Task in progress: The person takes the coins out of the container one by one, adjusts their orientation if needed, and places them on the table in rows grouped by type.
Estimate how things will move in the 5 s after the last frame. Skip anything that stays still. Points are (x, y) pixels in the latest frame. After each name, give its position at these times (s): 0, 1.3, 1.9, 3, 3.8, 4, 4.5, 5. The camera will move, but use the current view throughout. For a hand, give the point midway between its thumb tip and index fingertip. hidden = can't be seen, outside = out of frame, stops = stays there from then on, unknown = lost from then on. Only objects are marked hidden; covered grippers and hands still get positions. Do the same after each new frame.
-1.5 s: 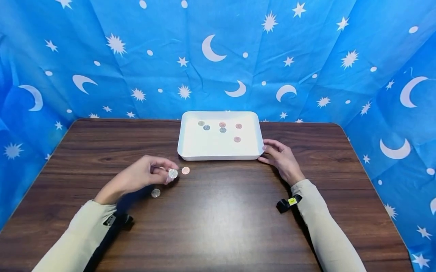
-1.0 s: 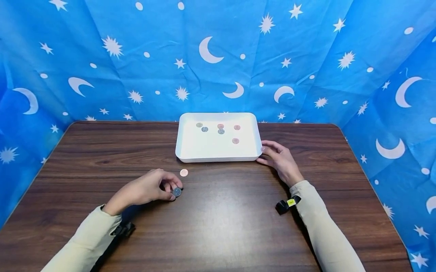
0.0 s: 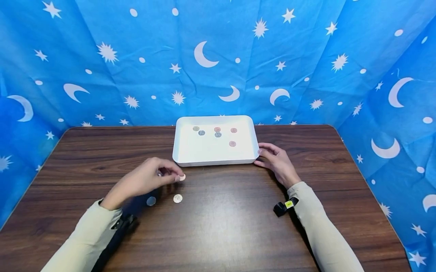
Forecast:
copper coin: (232, 144) (233, 144) (218, 145) (214, 143) (209, 138) (205, 139) (199, 151) (197, 169)
left hand: (172, 176) (223, 142) (211, 143) (206, 143) (201, 139) (198, 139) (192, 151) (188, 166)

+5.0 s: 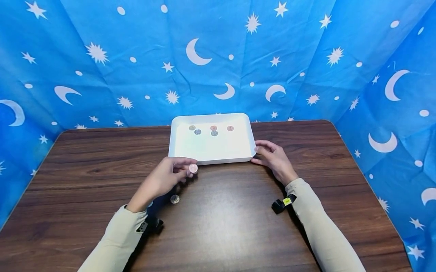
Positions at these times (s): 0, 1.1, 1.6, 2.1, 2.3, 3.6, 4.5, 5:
copper coin: (193, 168) (203, 177) stops
copper coin: (230, 128) (230, 128) (230, 128) (230, 128) (230, 128) (230, 128) (215, 142) (215, 141)
left hand: (184, 166) (194, 176) (193, 173) (160, 147) stops
right hand: (244, 145) (244, 146) (244, 146) (243, 146) (244, 146) (220, 128) (206, 141) (204, 140)

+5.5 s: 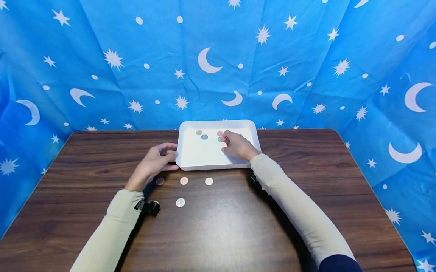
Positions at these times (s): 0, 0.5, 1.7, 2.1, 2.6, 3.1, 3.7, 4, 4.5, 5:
copper coin: (223, 146) (223, 147) (237, 183) (235, 179) (233, 180) stops
left hand: (170, 149) (169, 149) (169, 150) (170, 150) (169, 150) (169, 151) (169, 151) (168, 151) (169, 151) (181, 136)
right hand: (213, 145) (212, 146) (227, 183) (226, 180) (223, 179) (225, 179) (257, 149) (254, 150) (250, 151) (249, 151)

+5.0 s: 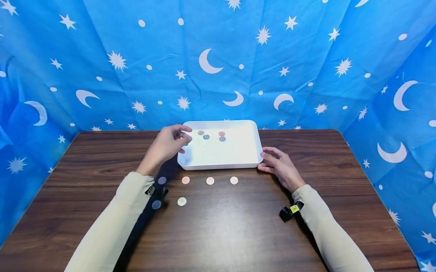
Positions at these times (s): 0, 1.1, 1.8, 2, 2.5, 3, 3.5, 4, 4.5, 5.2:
silver coin: (206, 137) (206, 138) (217, 147) (217, 148) (216, 147) (216, 147) (217, 146) (217, 146) (218, 143) (207, 157)
left hand: (182, 135) (198, 139) (208, 147) (207, 147) (208, 146) (208, 146) (211, 148) (213, 148) (210, 144) (199, 157)

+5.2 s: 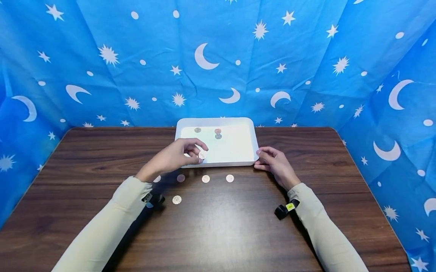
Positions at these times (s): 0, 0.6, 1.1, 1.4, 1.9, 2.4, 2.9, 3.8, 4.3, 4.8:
silver coin: (202, 155) (198, 180) (199, 192) (201, 196) (201, 200) stops
left hand: (194, 155) (191, 181) (191, 189) (192, 193) (192, 197) (188, 182) (171, 166) (165, 145) stops
right hand: (247, 151) (247, 151) (247, 151) (247, 151) (247, 151) (247, 150) (247, 151) (247, 151) (236, 133) (214, 129)

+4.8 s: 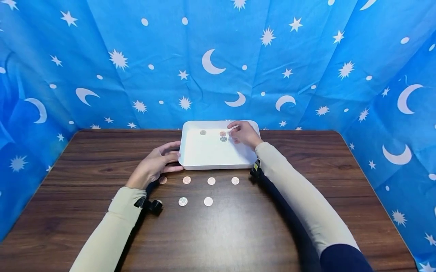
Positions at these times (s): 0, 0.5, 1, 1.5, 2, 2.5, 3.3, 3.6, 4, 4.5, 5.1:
copper coin: (223, 134) (223, 133) (229, 137) (232, 141) (232, 141) (233, 140) (238, 138) (247, 141) (257, 161) (260, 177) (258, 179)
right hand: (219, 131) (214, 133) (220, 136) (222, 140) (221, 140) (221, 140) (227, 139) (236, 143) (246, 162) (249, 177) (248, 178)

